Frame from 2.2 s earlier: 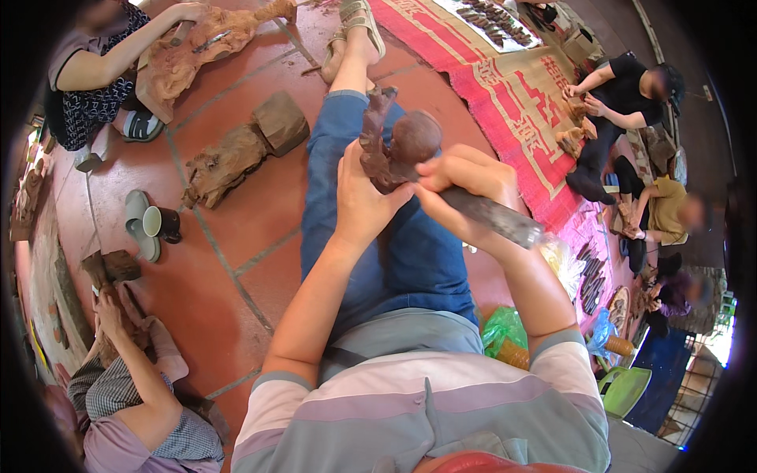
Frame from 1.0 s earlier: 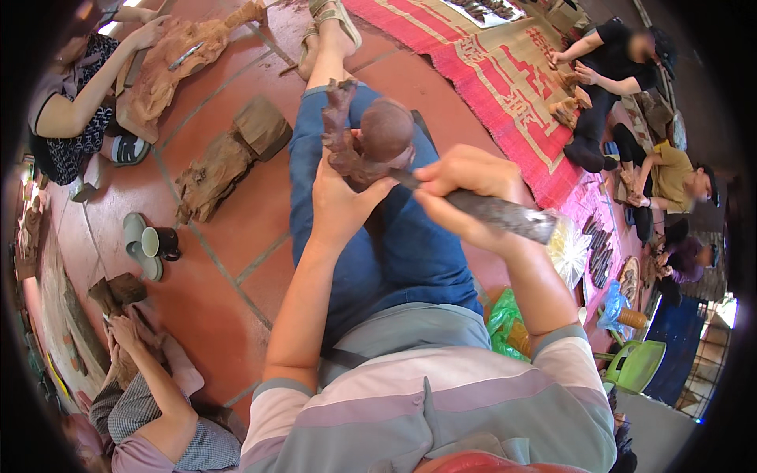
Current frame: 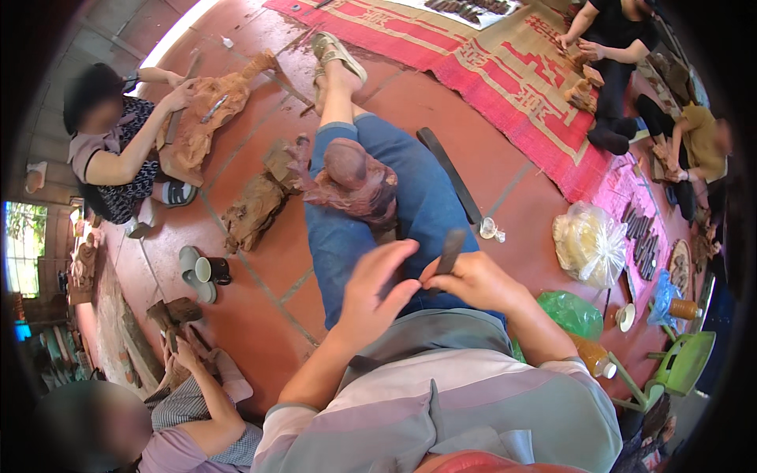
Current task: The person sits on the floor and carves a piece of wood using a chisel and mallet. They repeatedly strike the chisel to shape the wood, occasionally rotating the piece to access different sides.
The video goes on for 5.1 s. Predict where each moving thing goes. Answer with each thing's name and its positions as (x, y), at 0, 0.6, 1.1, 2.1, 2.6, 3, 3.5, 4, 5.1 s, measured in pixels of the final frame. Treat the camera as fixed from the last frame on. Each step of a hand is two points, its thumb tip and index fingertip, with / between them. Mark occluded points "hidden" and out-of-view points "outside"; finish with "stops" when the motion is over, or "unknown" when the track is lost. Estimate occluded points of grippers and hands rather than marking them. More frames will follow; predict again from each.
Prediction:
reddish-brown carved wooden figurine: (351, 183) (351, 183) (355, 179) (364, 179) (366, 184) (366, 184) (366, 184) (358, 179) (351, 143)
flat steel scraper blade: (450, 254) (268, 242) (296, 182) (295, 167) (292, 174) (283, 214) (327, 244) (418, 240) (378, 166)
dark wooden bar mallet: (451, 176) (451, 176) (451, 176) (451, 176) (451, 176) (454, 172) (452, 170) (510, 166) (453, 180)
left hand: (409, 279)/(408, 252) (292, 253)/(292, 231) (317, 179)/(309, 182) (330, 161)/(317, 146) (317, 176)/(314, 161) (307, 216)/(308, 202) (336, 235)/(347, 221) (397, 254)/(413, 228) (379, 197)/(361, 150)
right hand: (434, 282)/(430, 276) (432, 209)/(422, 197) (383, 172)/(377, 155) (392, 253)/(388, 199) (407, 241)/(393, 212) (458, 199)/(467, 178) (453, 202)/(462, 187) (481, 191)/(491, 174) (452, 203)/(464, 192)

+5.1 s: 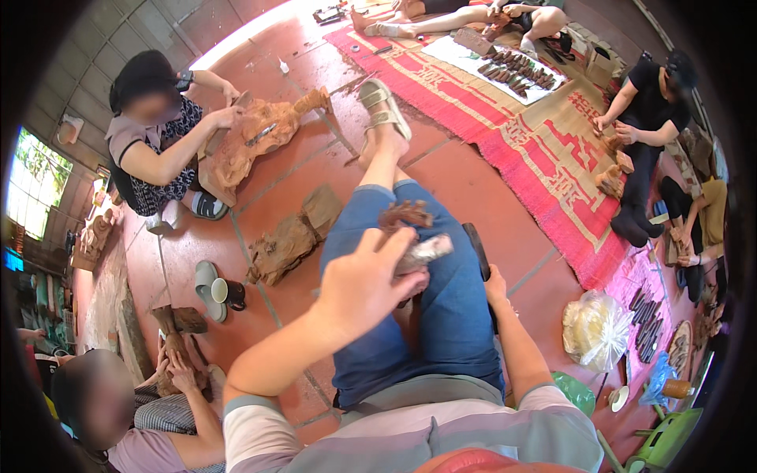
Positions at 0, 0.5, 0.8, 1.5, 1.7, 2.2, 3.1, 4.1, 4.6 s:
reddish-brown carved wooden figurine: (406, 231) (417, 279) (387, 275) (334, 270) (362, 261) (416, 263) (323, 169) (303, 124) (322, 126)
flat steel scraper blade: (423, 252) (397, 228) (354, 226) hidden hidden hidden (291, 130) (260, 145) (258, 160)
dark wooden bar mallet: (479, 258) (482, 265) (476, 273) (527, 297) (519, 315) (506, 317) hidden hidden hidden
left hand: (418, 281)/(410, 234) (384, 270)/(390, 224) (342, 276)/(346, 227) (271, 233)/(275, 203) (291, 189)/(318, 154) (379, 162)/(394, 132) (280, 168)/(289, 146) (271, 158)/(268, 153) (279, 161)/(264, 165)
right hand: (474, 277)/(486, 268) (479, 287)/(490, 272) (473, 293)/(485, 278) (517, 301)/(528, 293) (513, 316)/(522, 310) (496, 321)/(510, 315) (470, 227)/(475, 220) (457, 124)/(460, 126) (392, 69)/(390, 62)

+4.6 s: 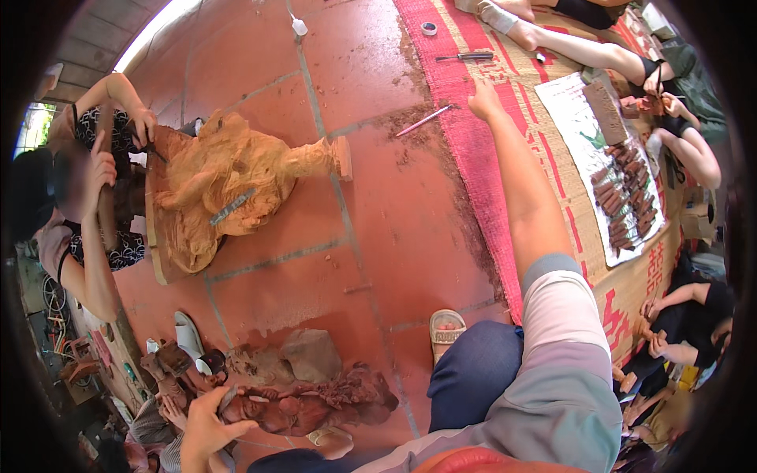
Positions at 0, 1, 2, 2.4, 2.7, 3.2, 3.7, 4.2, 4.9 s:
reddish-brown carved wooden figurine: (307, 402) (325, 417) (332, 422) (374, 400) (375, 418) (363, 458) (342, 470) outside outside
flat steel scraper blade: (227, 396) hidden (352, 450) (375, 442) (397, 434) outside outside (257, 442) (234, 452)
chisel with dark wooden handle: (466, 57) (461, 51) (409, 131) (389, 88) (427, 204) (574, 305) outside outside outside
left hand: (257, 427)/(236, 395) (282, 460)/(255, 436) (339, 466)/(315, 444) (401, 435)/(396, 423) (413, 443)/(422, 431) outside outside (271, 458)/(274, 448) (229, 467)/(231, 450)
right hand: (473, 95)/(474, 77) (449, 64)/(443, 42) (386, 105)/(390, 104) (360, 69)/(362, 65) (392, 169)/(401, 155) (538, 259)/(537, 176) outside outside outside

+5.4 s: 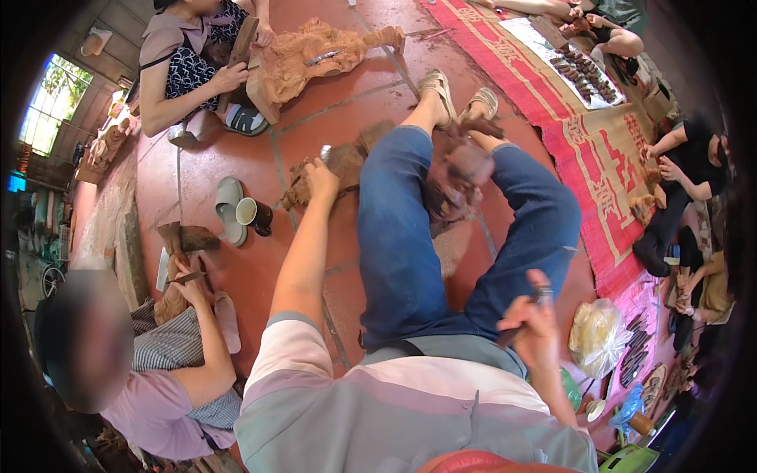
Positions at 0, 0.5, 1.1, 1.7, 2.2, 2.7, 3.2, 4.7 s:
reddish-brown carved wooden figurine: (457, 177) (457, 177) (457, 178) (447, 191) (432, 220) (423, 215) (410, 221) (410, 221)
flat steel scraper blade: (324, 160) (345, 150) (336, 168) stops
dark wooden bar mallet: (551, 321) (551, 321) (551, 321) (551, 321) (551, 321) (551, 321) (551, 321) (550, 279)
chisel with dark wooden handle: (530, 307) (611, 267) (497, 198) (502, 207) (487, 240) (494, 240) (504, 295) (490, 237)
left hand: (328, 170)/(316, 159) (344, 165)/(336, 153) (474, 178)/(449, 117) (465, 187)/(433, 154) (442, 239)/(424, 200) (421, 227)/(411, 187) (512, 315)/(548, 297) (531, 254)/(532, 230)
right hand: (531, 310)/(531, 270) (630, 241)/(630, 220) (488, 188)/(487, 184) (490, 200)/(487, 195) (475, 239)/(469, 234) (488, 232)/(480, 227) (509, 294)/(497, 296) (527, 301)/(537, 291)

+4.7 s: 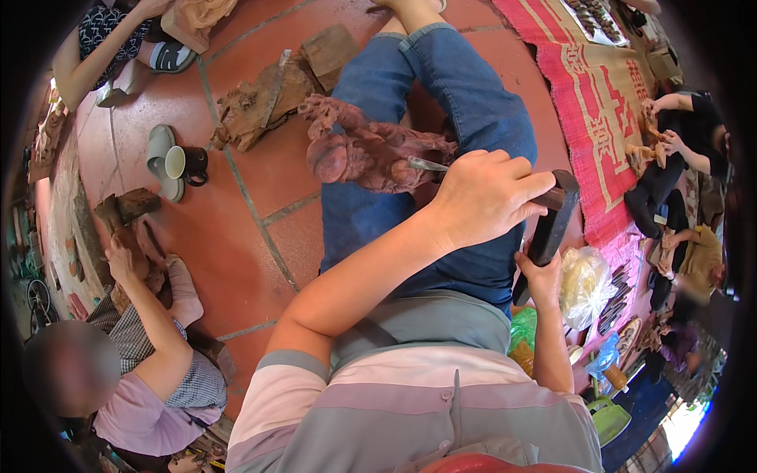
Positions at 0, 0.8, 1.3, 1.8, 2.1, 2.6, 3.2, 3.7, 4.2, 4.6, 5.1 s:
dark wooden bar mallet: (546, 234) (562, 216) (581, 197) (592, 179) (595, 177) (571, 216) (553, 223) (553, 219) (560, 215) (556, 212) (578, 202)
chisel with dark wooden handle: (485, 183) (479, 167) (481, 157) (474, 143) (472, 135) (488, 181) (477, 168) (480, 167) (480, 165) (468, 173) (483, 159)
left hand: (538, 215)/(545, 184) (544, 189)/(531, 162) (555, 175)/(535, 142) (542, 149)/(517, 114) (537, 140)/(509, 107) (548, 207)/(545, 174) (527, 176)/(520, 156) (534, 177)/(530, 149) (536, 175)/(532, 147) (525, 172)/(518, 143) (548, 164)/(537, 136)
right hand: (517, 254)/(529, 244) (537, 239)/(547, 224) (553, 224)/(565, 206) (562, 210)/(572, 191) (559, 210)/(568, 188) (534, 247)/(547, 222) (531, 250)/(538, 225) (530, 243)/(537, 220) (533, 240)/(541, 217) (537, 239)/(544, 217) (547, 227)/(558, 200)

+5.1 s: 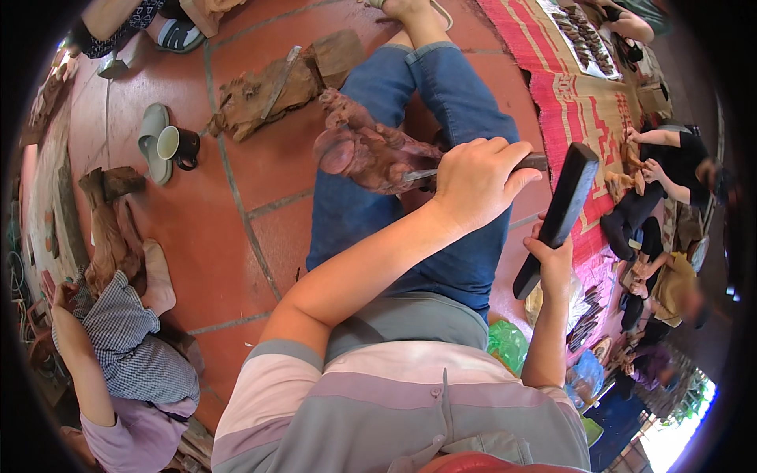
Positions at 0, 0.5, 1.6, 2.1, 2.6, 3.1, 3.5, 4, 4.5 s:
dark wooden bar mallet: (557, 219) (554, 200) (573, 172) (574, 215) (582, 210) (574, 203) (574, 230) (589, 203) (600, 131)
chisel with dark wooden handle: (475, 169) (469, 152) (459, 144) (478, 193) (468, 167) (462, 157) (477, 193) (472, 164) (393, 130)
left hand: (535, 178)/(527, 153) (525, 144)/(510, 125) (512, 142)/(498, 112) (535, 205)/(536, 172) (529, 176)/(523, 142) (523, 169)/(514, 134) (537, 213)/(540, 178) (542, 161)/(528, 131) (403, 133)/(433, 103)
right hand: (527, 240)/(539, 215) (529, 222)/(536, 194) (556, 216)/(568, 189) (543, 241)/(560, 212) (542, 232)/(559, 202) (539, 230)/(556, 199) (534, 248)/(551, 222) (548, 230)/(565, 192) (562, 174)/(574, 128)

